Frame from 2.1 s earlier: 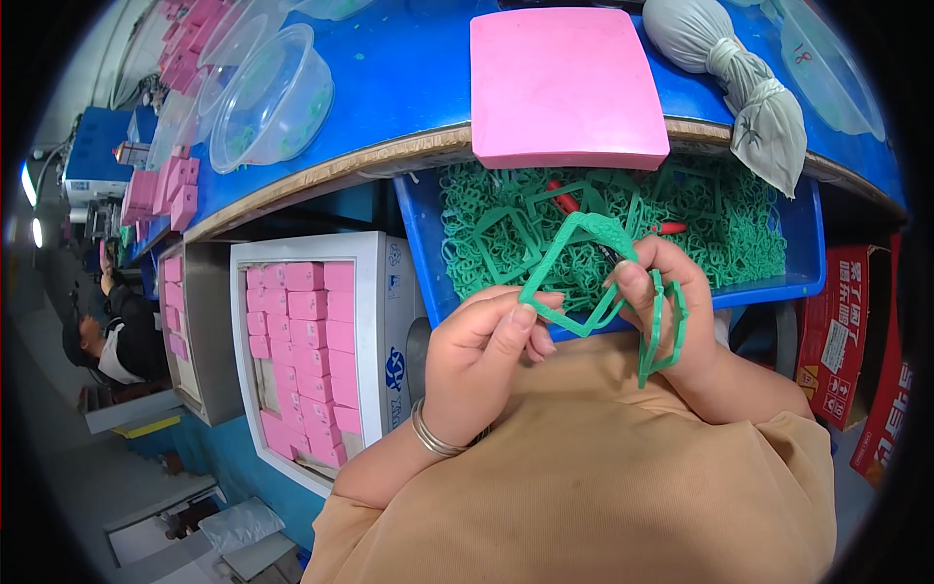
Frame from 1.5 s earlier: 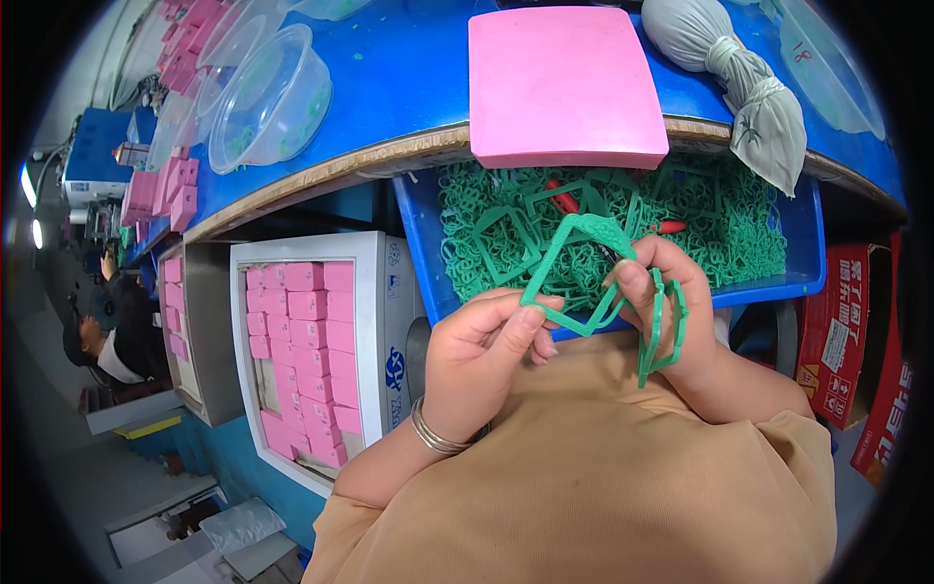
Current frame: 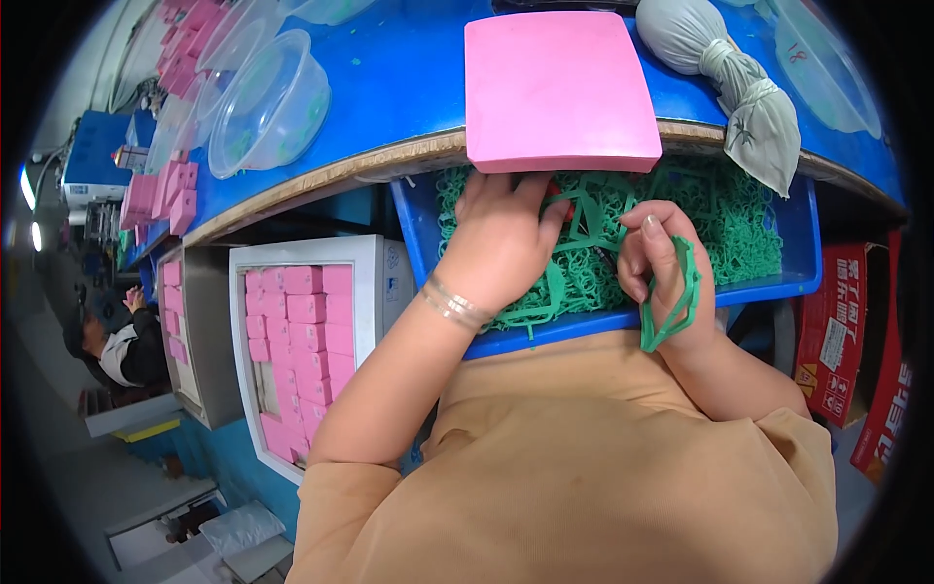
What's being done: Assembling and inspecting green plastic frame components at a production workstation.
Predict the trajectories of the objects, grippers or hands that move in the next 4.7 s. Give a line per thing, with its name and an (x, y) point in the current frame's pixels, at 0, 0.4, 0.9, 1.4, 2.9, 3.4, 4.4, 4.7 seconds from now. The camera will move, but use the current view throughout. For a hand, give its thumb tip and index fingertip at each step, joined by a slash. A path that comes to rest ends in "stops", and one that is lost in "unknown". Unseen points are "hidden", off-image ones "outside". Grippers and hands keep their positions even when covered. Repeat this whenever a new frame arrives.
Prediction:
green plastic frame: hidden hidden hidden hidden (550, 290) (535, 258) hidden hidden
green plastic frame: hidden hidden hidden hidden (648, 253) (640, 235) (560, 309) (563, 312)
green plastic frame with side loop: (665, 296) (671, 297) (649, 313) (713, 244) (700, 335) (679, 340) (656, 342) (655, 343)
green plastic frame: (677, 299) (682, 301) (661, 318) (722, 254) (720, 337) (699, 342) (677, 348) (677, 347)
left hand: (557, 203)/(545, 175) (547, 201)/(543, 185) (527, 220)/(543, 187) (498, 213)/(509, 184) (496, 285)/(510, 268) (498, 286)/(485, 242) (512, 290)/(557, 284) (517, 293)/(565, 289)
right hand: (652, 218)/(629, 223) (653, 221)/(630, 230) (618, 253)/(611, 264) (735, 218)/(720, 194) (683, 268)/(687, 260) (658, 280)/(662, 272) (615, 300)/(600, 312) (610, 311)/(600, 314)

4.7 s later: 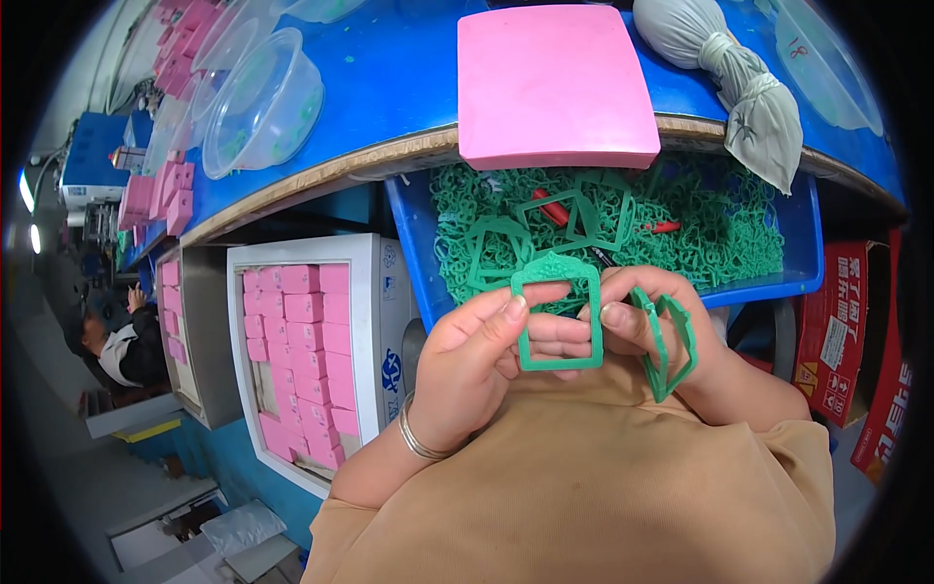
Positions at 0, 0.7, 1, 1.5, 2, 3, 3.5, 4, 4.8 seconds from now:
green plastic frame: (558, 312) (558, 317) (567, 325) (579, 320) (577, 317) (557, 294) (565, 297) stops
green plastic frame with side loop: (652, 343) (656, 343) (662, 338) (668, 331) (669, 332) (657, 328) (669, 335) stops
green plastic frame: (674, 347) (676, 348) (682, 343) stops
left hand: (510, 293)/(560, 288) (522, 300)/(562, 288) (531, 312)/(569, 300) (524, 314)/(550, 302) (538, 331)/(554, 304) (534, 338)/(552, 316) (538, 344)/(551, 328) (505, 324)/(491, 304) (516, 319)/(482, 298)
right hand: (606, 312)/(595, 314) (608, 314)/(600, 316) (616, 297)/(598, 307) (621, 278)/(606, 298) (620, 277)/(606, 297) (627, 270)/(596, 263) (621, 287)/(615, 311) (625, 283)/(628, 306) (622, 287)/(634, 308)

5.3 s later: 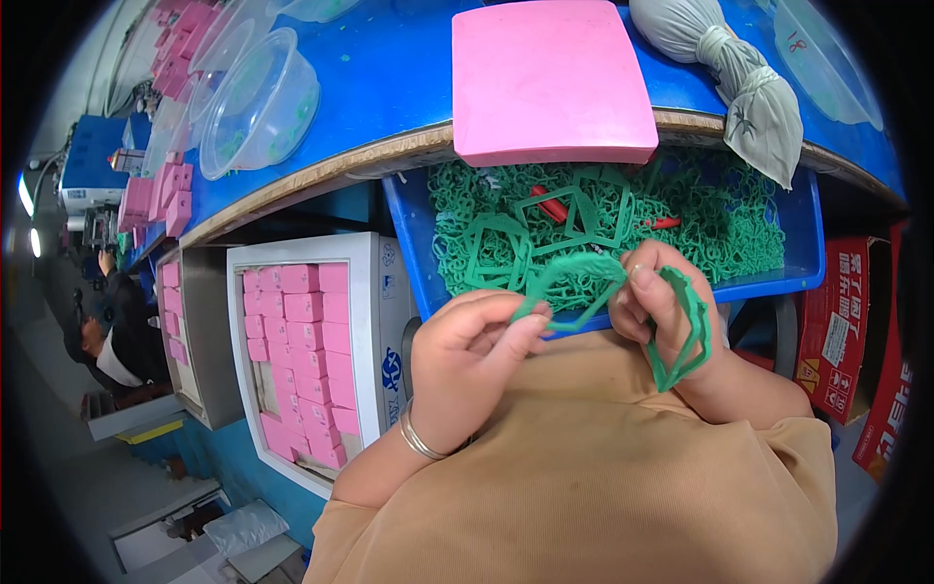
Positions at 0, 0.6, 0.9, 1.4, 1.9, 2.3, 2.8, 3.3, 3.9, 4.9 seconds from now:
green plastic frame: (569, 292) (537, 291) (546, 295) (533, 298) (526, 295) (509, 289) (542, 300) (529, 295) (523, 296) (519, 299)
green plastic frame with side loop: (674, 328) (599, 313) (590, 313) (582, 318) (567, 307) (551, 294) (577, 308) (554, 302) stops
green plastic frame: (690, 333) (646, 338) (645, 338) (677, 314) (629, 293) (620, 289) (584, 304) (568, 293) stops
left hand: (531, 321)/(538, 307) (542, 327)/(545, 311) (555, 328)/(561, 311) (527, 312)/(546, 295) (520, 303)/(540, 288) (510, 293)/(523, 279) (544, 313)/(551, 298) (527, 306)/(535, 286) (522, 305)/(528, 283) (509, 302)/(527, 283)
right hand: (632, 280)/(635, 289) (602, 289)/(608, 257) (600, 291)/(604, 259) (656, 241)/(638, 242) (645, 261)/(628, 226) (650, 255)/(632, 230) (623, 275)/(601, 248) (633, 284)/(612, 292) (606, 306)/(603, 310) (593, 300)/(595, 307)

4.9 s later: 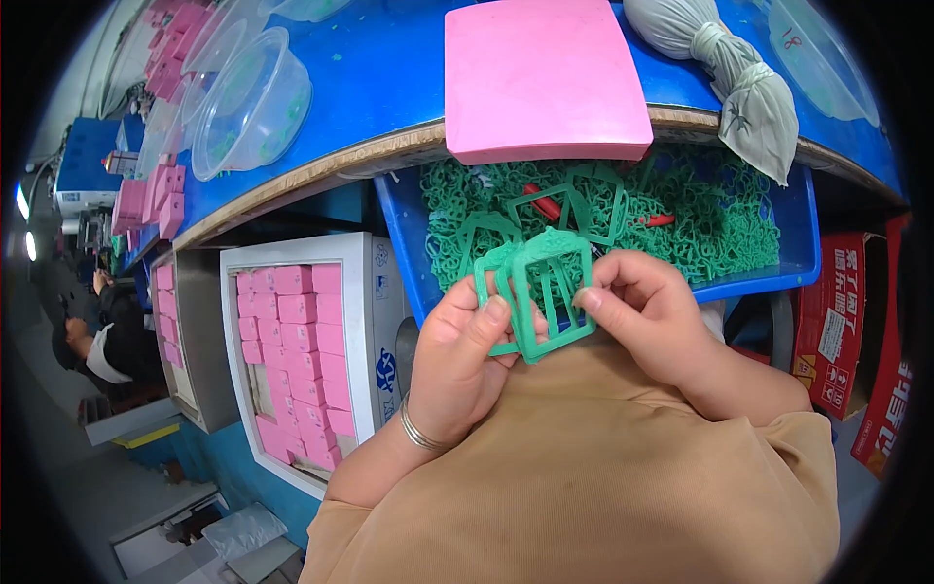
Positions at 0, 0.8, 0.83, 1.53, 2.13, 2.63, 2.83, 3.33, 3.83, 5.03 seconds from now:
green plastic frame: (509, 299) (504, 295) (505, 295) (499, 275) (499, 290) (525, 303) (530, 302) (511, 289) (512, 282) (528, 294)
green plastic frame with side loop: (540, 298) (544, 298) (544, 298) (549, 296) (593, 295) (606, 298) (607, 300) (580, 286) (560, 289) (551, 296)
green plastic frame: (555, 295) (675, 265) (670, 268) (663, 328) (678, 320) (681, 317) (682, 316) (672, 320) (662, 329) (664, 348)
left hand: (500, 303)/(517, 283) (483, 285)/(510, 285) (482, 284)/(509, 284) (493, 306)/(504, 274) (457, 286)/(495, 311) (498, 350)/(515, 355) (512, 355)/(520, 355) (465, 297)/(505, 293) (516, 318)/(517, 301) (508, 296)/(518, 290)
right hand: (584, 299)/(587, 306) (654, 254)/(640, 235) (649, 259)/(636, 238) (593, 298)/(593, 285) (638, 251)/(622, 267) (646, 250)/(630, 265) (643, 247)/(629, 265) (629, 253)/(616, 267) (608, 268)/(601, 274) (600, 324)/(600, 311)

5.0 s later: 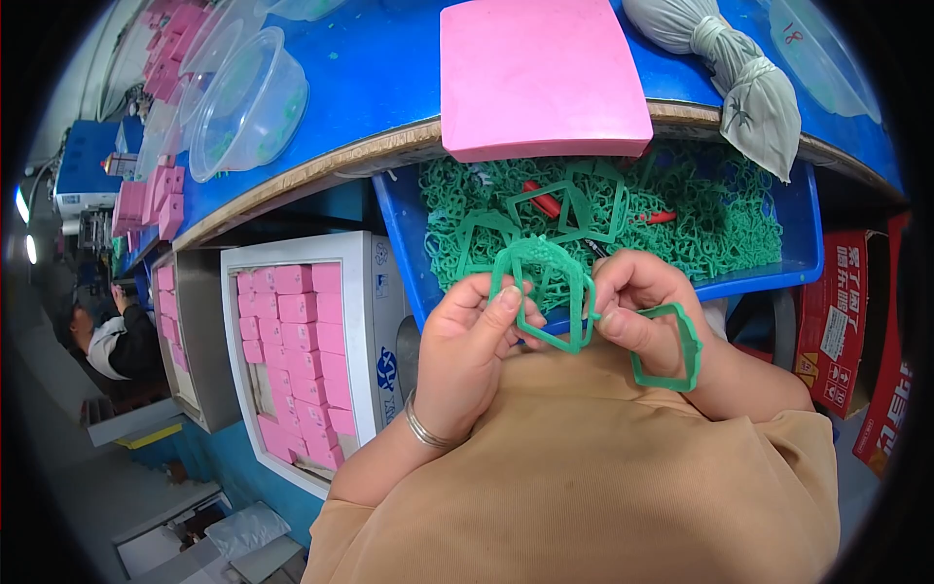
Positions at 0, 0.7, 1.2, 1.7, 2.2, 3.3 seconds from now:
green plastic frame: (528, 292) (536, 292) (530, 290) (507, 278) stops
left hand: (508, 294)/(518, 288) (519, 295)/(530, 291) (514, 291)/(527, 286) (503, 299)/(507, 289) (500, 299)/(499, 289) (509, 308)/(502, 300)
right hand: (601, 323)/(601, 310) (602, 318)/(601, 310) (607, 315)/(604, 304) (609, 296)/(610, 293) (604, 288)/(613, 293) unknown

